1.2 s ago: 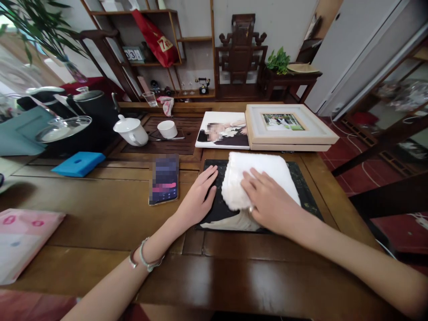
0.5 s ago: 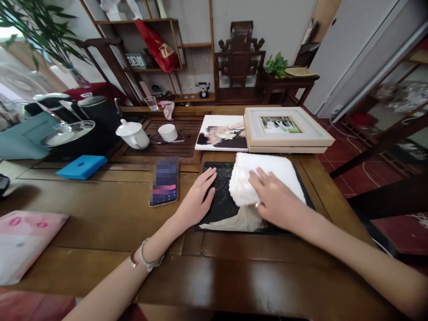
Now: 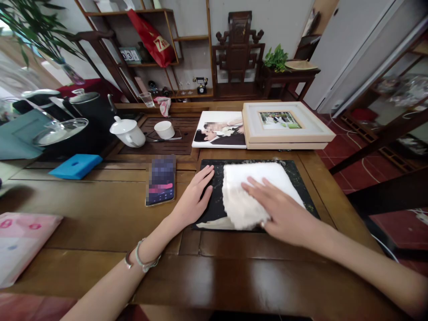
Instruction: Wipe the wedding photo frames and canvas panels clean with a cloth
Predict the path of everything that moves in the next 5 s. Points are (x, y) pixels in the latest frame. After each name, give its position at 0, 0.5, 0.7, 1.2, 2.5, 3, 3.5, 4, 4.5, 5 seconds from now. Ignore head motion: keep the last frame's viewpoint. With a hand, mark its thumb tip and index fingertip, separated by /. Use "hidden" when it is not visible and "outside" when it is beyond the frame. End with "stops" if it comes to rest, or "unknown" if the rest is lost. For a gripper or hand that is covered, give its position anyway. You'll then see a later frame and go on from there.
white cleaning cloth: (259, 193) (277, 234) (271, 211) (285, 203) (310, 243) (286, 166) (293, 213) (242, 207) (296, 221) (243, 187)
right hand: (266, 217)/(242, 190) (292, 270)/(254, 236) (285, 241)/(254, 207) (296, 228)/(265, 195) (333, 269)/(300, 236) (292, 173)/(284, 170) (282, 240)/(271, 223) (204, 233)/(214, 208) (314, 246)/(281, 208) (240, 212)/(222, 180)

